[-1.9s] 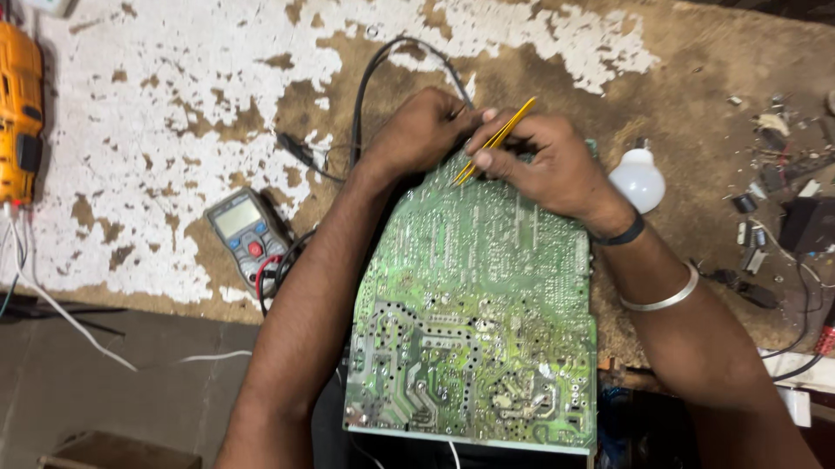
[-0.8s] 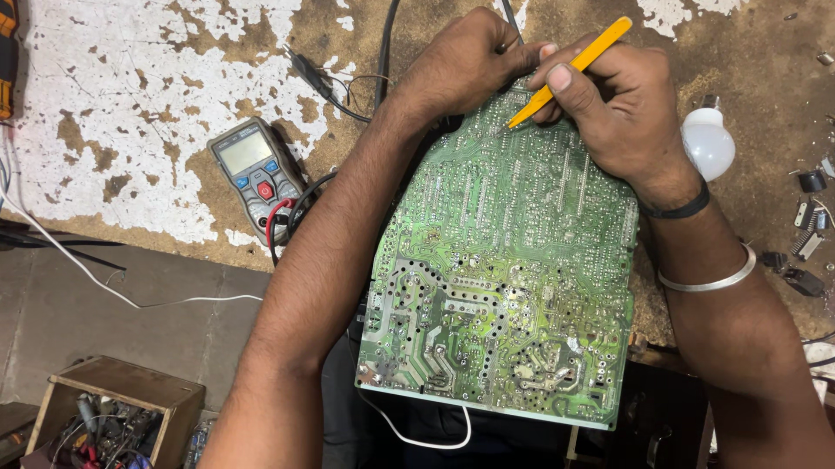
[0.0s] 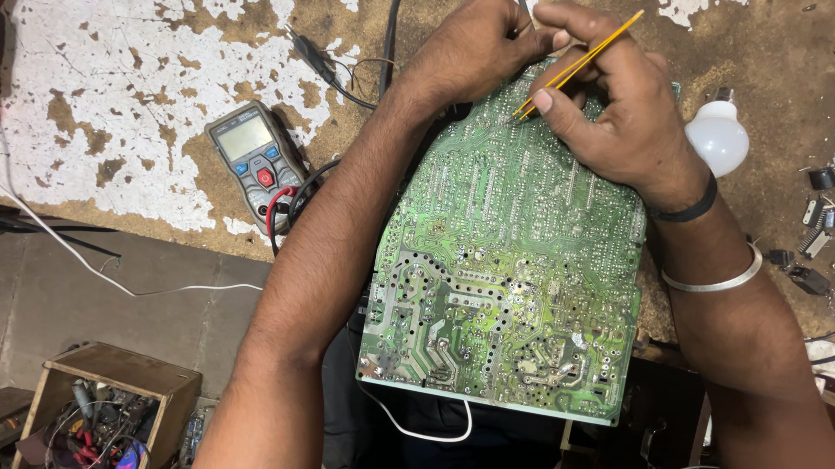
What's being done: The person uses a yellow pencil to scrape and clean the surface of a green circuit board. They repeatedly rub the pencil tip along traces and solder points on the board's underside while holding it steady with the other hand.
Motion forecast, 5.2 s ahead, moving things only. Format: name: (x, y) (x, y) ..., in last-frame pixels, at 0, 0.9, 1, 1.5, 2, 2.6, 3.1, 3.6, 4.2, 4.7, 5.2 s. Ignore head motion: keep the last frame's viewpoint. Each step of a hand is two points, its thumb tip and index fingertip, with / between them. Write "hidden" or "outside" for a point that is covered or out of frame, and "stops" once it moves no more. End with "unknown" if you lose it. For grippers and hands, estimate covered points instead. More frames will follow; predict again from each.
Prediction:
yellow tweezers: (578, 65) (584, 85) (585, 86) (585, 85) (583, 73) (588, 77) (588, 82) (589, 84) (574, 105) (592, 98) (572, 130)
green circuit board: (514, 242) (518, 243) (520, 244) (522, 246) (522, 252) (525, 253) (526, 254) (526, 254) (532, 255) (536, 255) (538, 259)
left hand: (562, 38)/(524, 53) (564, 38)/(512, 68) (566, 41)/(512, 71) (563, 43)/(515, 73) (572, 48)/(515, 75) (577, 51)/(528, 74) (577, 51)/(525, 78) (580, 49)/(521, 77) (580, 51)/(537, 77) (583, 54)/(543, 64) (581, 59)/(556, 56)
right hand: (533, 91)/(550, 22) (547, 109)/(551, 91) (552, 111)/(552, 91) (544, 112)/(555, 87) (549, 113)/(669, 6) (558, 110)/(652, 0) (560, 101)/(627, 28) (567, 95)/(640, 22) (568, 119)/(606, 55) (574, 106)/(631, 34) (569, 129)/(600, 91)

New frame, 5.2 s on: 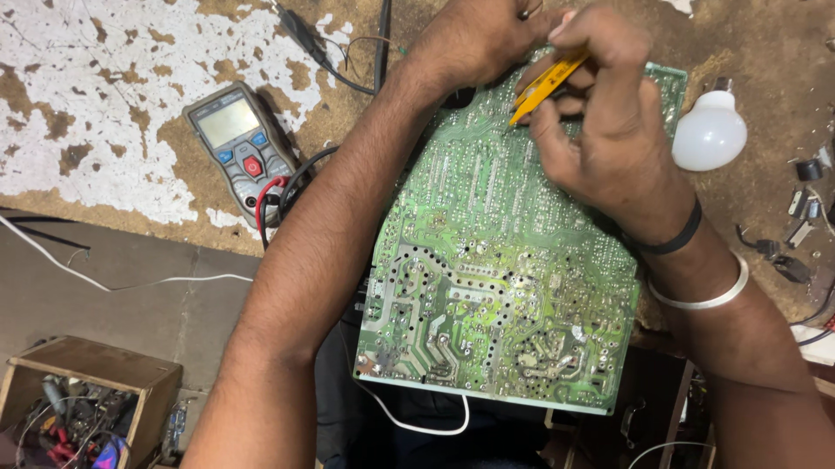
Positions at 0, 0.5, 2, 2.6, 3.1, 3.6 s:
yellow tweezers: (549, 83) (562, 66) (573, 49) (569, 50) (592, 76) (574, 57)
left hand: (561, 21)/(536, 19) (570, 17)/(548, 7) (565, 27)/(559, 20) (565, 29)/(558, 24) (570, 10)/(547, 12) (563, 23)/(556, 17)
right hand: (547, 84)/(579, 36) (544, 83)/(605, 11) (563, 71)/outside (551, 77)/outside (553, 95)/(553, 75) (547, 84)/(529, 70)

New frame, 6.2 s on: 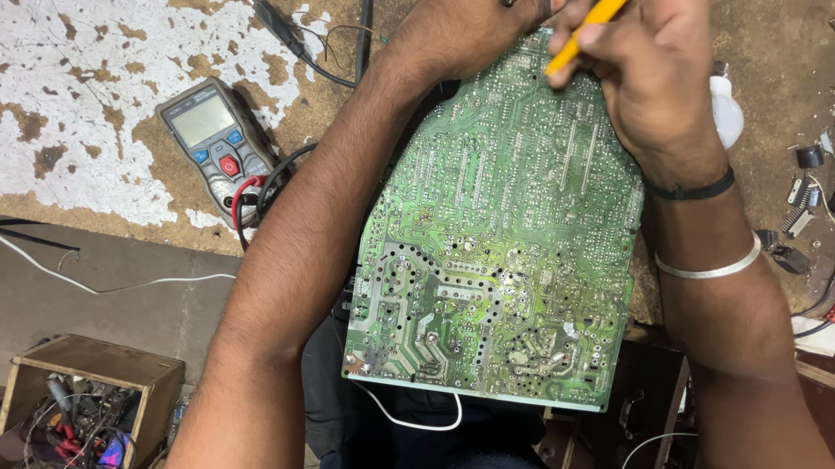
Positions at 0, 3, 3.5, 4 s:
yellow tweezers: (584, 31) (588, 70) (583, 78) (559, 52)
right hand: (591, 25)/(586, 12) (547, 97)/(545, 104) (544, 102)/(535, 103) (521, 92)/(516, 75)

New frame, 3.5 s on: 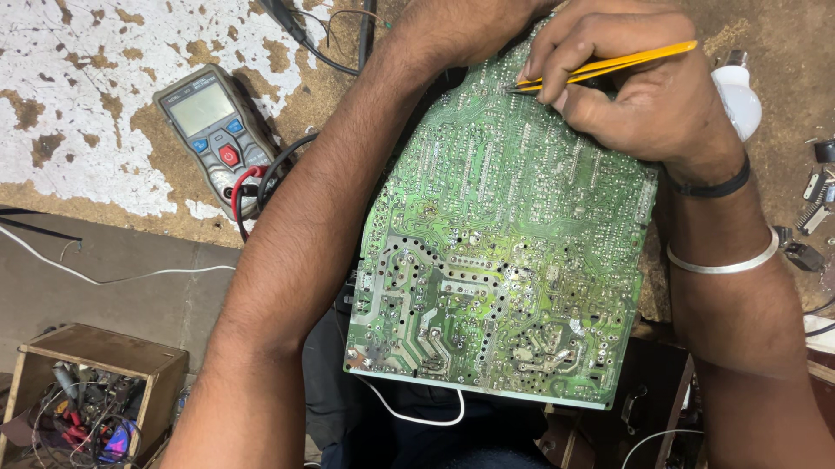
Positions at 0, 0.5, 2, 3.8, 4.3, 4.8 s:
yellow tweezers: (604, 66) (579, 39) (558, 34) (555, 125) (584, 40) (598, 38)
right hand: (562, 93)/(552, 94) (537, 82)/(532, 64) (536, 59)/(545, 9) (506, 118)/(533, 101) (533, 70)/(552, 43) (532, 64)/(538, 55)

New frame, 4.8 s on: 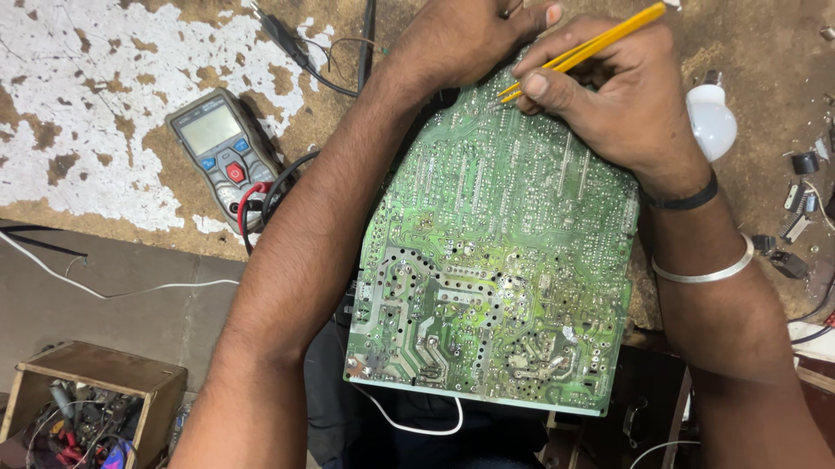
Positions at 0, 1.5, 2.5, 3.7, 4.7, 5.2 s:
yellow tweezers: (582, 53) (553, 75) (559, 83) (526, 170) (508, 197) (583, 80)
left hand: (556, 8)/(525, 12) (556, 8)/(502, 40) (558, 13)/(531, 15) (559, 30)/(546, 22) (562, 24)/(546, 30) (551, 35)/(536, 32)
right hand: (520, 78)/(526, 71) (506, 103)/(522, 93) (502, 118)/(519, 90) (493, 222)/(488, 194) (478, 245)/(470, 226) (547, 107)/(560, 89)

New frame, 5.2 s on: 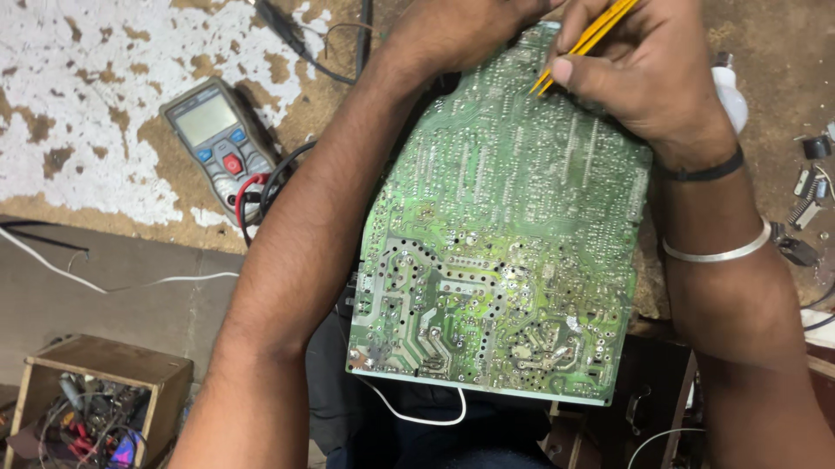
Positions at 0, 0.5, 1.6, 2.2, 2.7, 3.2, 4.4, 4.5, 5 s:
yellow tweezers: (584, 43) (574, 46) (580, 51) (578, 42) (585, 26) (581, 22) (581, 14) stops
left hand: (553, 2)/(537, 1) outside outside/(495, 34) outside/(495, 32) outside/(499, 22) outside/(501, 21) outside/(498, 9) outside/(495, 12) outside/(495, 21)
right hand: (548, 72)/(561, 53) (525, 95)/(542, 80) (527, 82)/(521, 78) (525, 74)/(524, 78) (530, 66)/(524, 81) (526, 60)/(522, 76) (525, 55)/(524, 71) (525, 56)/(522, 70) (521, 53)/(517, 61)

